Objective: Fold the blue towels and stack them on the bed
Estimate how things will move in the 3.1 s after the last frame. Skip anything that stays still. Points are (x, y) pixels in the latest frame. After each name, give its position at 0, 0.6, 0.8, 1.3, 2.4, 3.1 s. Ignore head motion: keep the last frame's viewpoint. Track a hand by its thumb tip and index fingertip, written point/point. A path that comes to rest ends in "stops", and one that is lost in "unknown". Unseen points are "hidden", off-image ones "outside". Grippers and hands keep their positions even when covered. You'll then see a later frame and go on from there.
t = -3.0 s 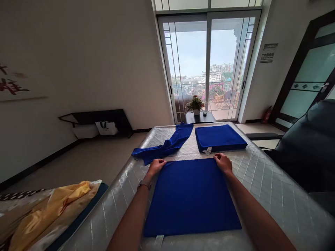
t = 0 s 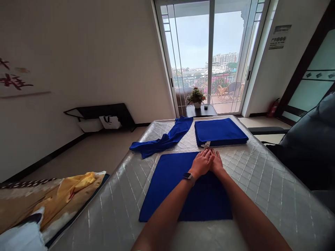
left hand: (212, 158)/(212, 151) (172, 159)/(168, 153) (172, 159)/(168, 153) (172, 159)/(167, 152) (202, 162)/(199, 154) (177, 169)/(174, 160)
right hand: (206, 159)/(204, 150) (204, 155)/(206, 148) (205, 155)/(206, 148) (205, 159)/(207, 151) (206, 165)/(208, 156) (206, 164)/(209, 156)

